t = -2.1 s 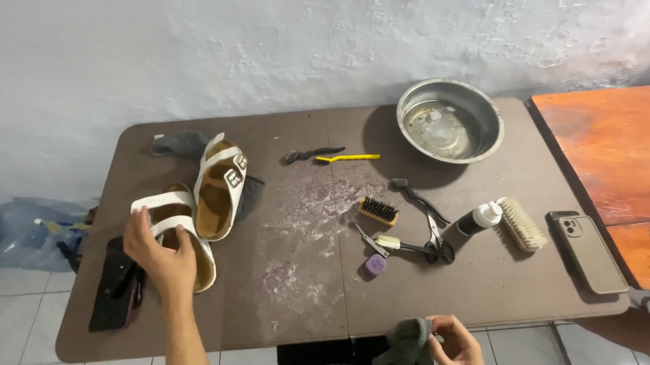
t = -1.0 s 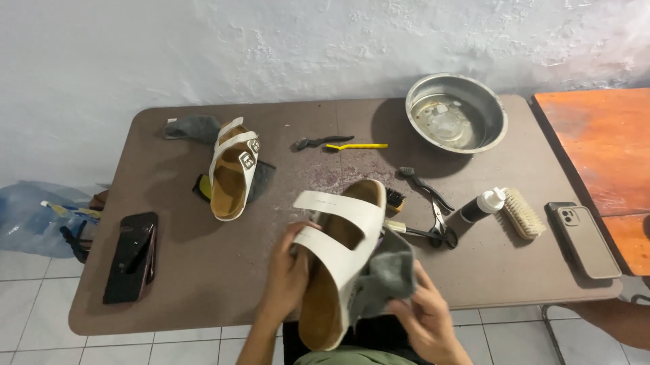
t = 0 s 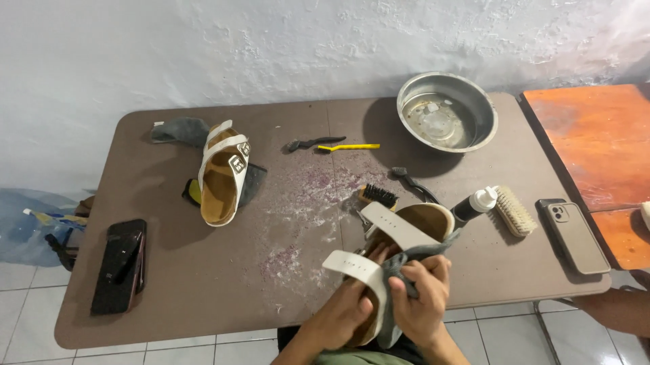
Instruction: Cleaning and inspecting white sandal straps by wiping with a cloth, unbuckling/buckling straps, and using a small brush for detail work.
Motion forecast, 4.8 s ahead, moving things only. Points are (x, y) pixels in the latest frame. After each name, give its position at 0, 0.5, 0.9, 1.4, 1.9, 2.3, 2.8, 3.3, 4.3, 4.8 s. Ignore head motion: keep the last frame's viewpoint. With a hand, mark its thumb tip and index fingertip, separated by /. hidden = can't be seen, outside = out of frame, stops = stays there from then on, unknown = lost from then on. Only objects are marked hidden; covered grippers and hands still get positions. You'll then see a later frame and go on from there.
white two-strap sandal: (394, 262) (362, 297) (354, 296) (356, 315) (355, 335) (363, 301) (359, 304) (353, 276) (356, 287) (364, 275)
grey cleaning cloth: (406, 268) (412, 279) (396, 267) (406, 300) (385, 323) (398, 311) (380, 323) (382, 297) (378, 277) (374, 287)
left hand: (370, 302)/(390, 249) (328, 243)/(347, 243) (322, 239)/(338, 239) (324, 263)/(340, 242) (327, 292)/(342, 268) (329, 257)/(350, 235) (331, 257)/(354, 232) (311, 246)/(334, 228) (326, 253)/(348, 227) (327, 255)/(350, 230)
right hand: (392, 276)/(402, 277) (428, 258)/(439, 249) (388, 255)/(393, 252) (364, 352)/(360, 330) (371, 340)/(372, 323) (350, 362)/(349, 344) (368, 294)/(366, 284) (359, 349)/(353, 337) (369, 282)/(370, 270) (348, 319)/(348, 308)

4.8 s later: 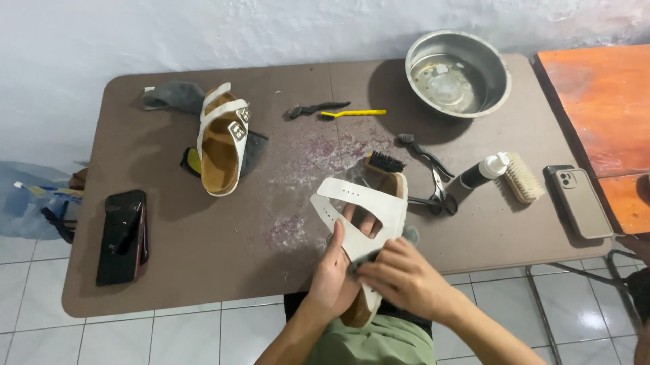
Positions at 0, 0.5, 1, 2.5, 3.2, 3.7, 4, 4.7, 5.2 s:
white two-strap sandal: (374, 241) (381, 275) (368, 274) (377, 283) (371, 279) (381, 243) (390, 242) (412, 259) (391, 246)
grey cleaning cloth: (384, 253) (409, 253) (387, 273) (407, 265) (398, 271) (399, 275) (401, 286) (405, 309) (402, 300)
left hand: (336, 222)/(358, 196) (367, 241)/(367, 225) (377, 258)/(357, 209) (382, 256)/(388, 232) (368, 250)/(369, 215) (364, 245)/(368, 208) (431, 285)/(428, 223) (388, 283)/(392, 261) (391, 245)/(392, 230)
right hand: (358, 284)/(358, 273) (358, 238)/(356, 227) (361, 242)/(356, 229) (385, 222)/(386, 216) (384, 232)/(386, 226) (403, 251)/(400, 229) (412, 248)/(397, 249) (403, 233)/(389, 238) (407, 239)/(391, 243)

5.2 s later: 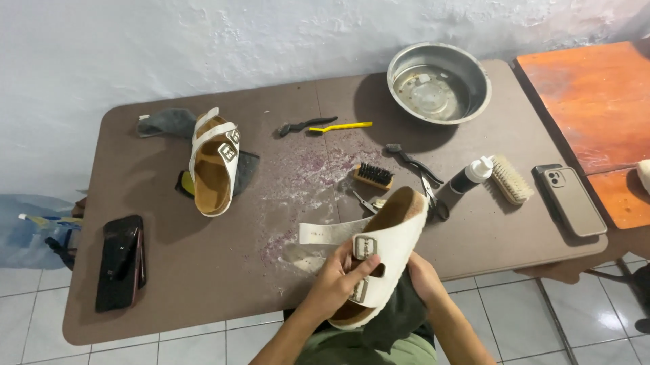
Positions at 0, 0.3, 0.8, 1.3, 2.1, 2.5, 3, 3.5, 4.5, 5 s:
white two-strap sandal: (382, 258) (363, 246) (361, 234) (364, 277) (365, 264) (358, 257) (359, 276) (358, 273) (362, 277) (356, 269)
grey cleaning cloth: (398, 312) (412, 262) (381, 262) (399, 261) (402, 277) (396, 274) (387, 271) (387, 292) (393, 274) (375, 309)
left hand: (378, 257)/(380, 243) (346, 253)/(348, 236) (344, 240)/(347, 237) (354, 248)/(361, 243) outside/(386, 281) (388, 359)/(371, 249) (347, 283)/(351, 262) (347, 283)/(351, 260) (349, 290)/(360, 265) (345, 278)/(364, 256)
right hand: (399, 250)/(384, 255) (417, 245)/(422, 229) (365, 298)/(354, 287) (380, 280)/(372, 267) (401, 275)/(395, 265) (390, 269)/(386, 261) (378, 263)/(373, 253) (370, 292)/(366, 289) (381, 263)/(374, 262) (361, 322)/(344, 319)

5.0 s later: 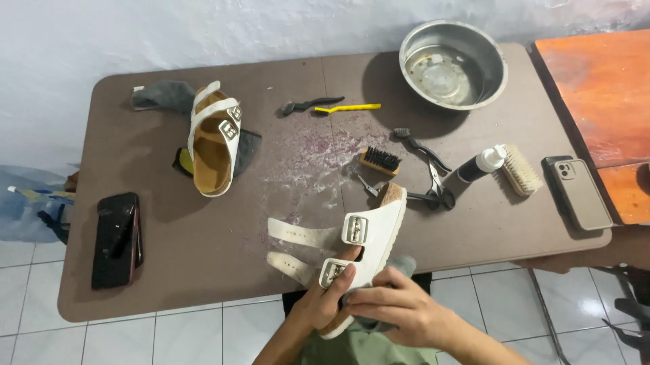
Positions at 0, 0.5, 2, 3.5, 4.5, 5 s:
white two-strap sandal: (364, 255) (365, 262) (366, 261) (361, 278) (361, 270) (360, 270)
grey cleaning cloth: (384, 298) (385, 301) (401, 264) (420, 257) (407, 263) (383, 276)
left hand: (353, 265)/(372, 242) (356, 264)/(366, 240) (360, 270)/(375, 276) (343, 287)/(350, 264) (349, 272)/(371, 245) (345, 268)/(346, 238)
right hand: (369, 311)/(351, 307) (383, 265)/(371, 265) (394, 262)/(373, 271) (415, 234)/(406, 231) (386, 289)/(359, 291) (380, 266)/(361, 260)

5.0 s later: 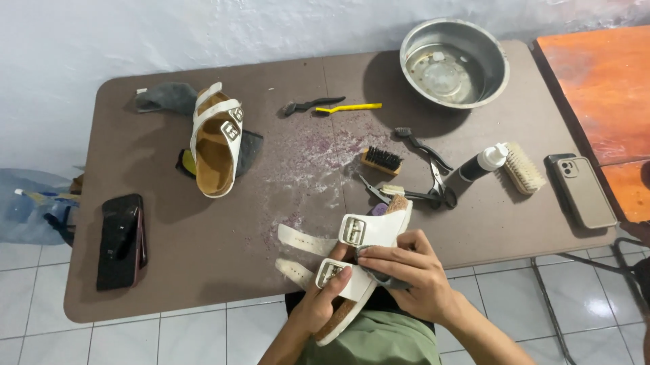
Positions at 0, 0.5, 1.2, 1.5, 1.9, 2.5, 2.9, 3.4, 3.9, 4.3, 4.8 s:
white two-strap sandal: (362, 270) (361, 276) (365, 284) (374, 310) (373, 323) (375, 320) (370, 313) (373, 327) (373, 315) (375, 308) (369, 311)
grey cleaning cloth: (384, 276) (395, 255) (412, 255) (382, 269) (398, 295) (412, 294) (405, 274) (412, 298) (413, 281) (430, 274) (418, 243)
left hand: (347, 268)/(347, 239) (348, 272)/(350, 223) (358, 283)/(360, 245) (377, 303)/(386, 262) (382, 306)/(392, 280) (375, 297)/(386, 268) (370, 290)/(375, 251) (376, 301)/(376, 269) (370, 295)/(375, 253) (362, 287)/(374, 245) (369, 288)/(373, 247)
right hand: (380, 265)/(361, 259) (380, 281)/(363, 254) (415, 232)/(403, 217) (390, 287)/(373, 268) (384, 299)/(375, 288) (394, 268)/(383, 250) (389, 267)/(376, 254) (385, 302)/(372, 275) (398, 260)/(386, 240) (432, 263)/(433, 251) (393, 295)/(380, 277)

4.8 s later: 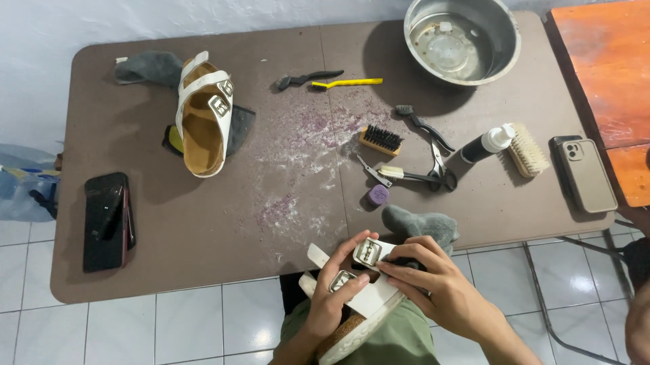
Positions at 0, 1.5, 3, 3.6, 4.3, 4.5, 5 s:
white two-strap sandal: (366, 298) (358, 276) (370, 267) (369, 278) (374, 283) (375, 278) (381, 274)
grey cleaning cloth: (418, 229) (372, 198) (365, 187) (365, 194) (363, 199) (356, 196) (350, 193)
left hand: (366, 275)/(371, 233) (349, 232)/(357, 231) (354, 233)/(349, 239) (358, 241)/(353, 209) (369, 249)/(358, 235) (370, 247)/(358, 233) (366, 252)/(355, 225)
right hand: (391, 282)/(377, 263) (371, 266)/(364, 258) (381, 258)/(380, 256) (382, 252)/(387, 249) (387, 267)/(378, 258) (389, 256)/(385, 251) (386, 261)/(382, 255)

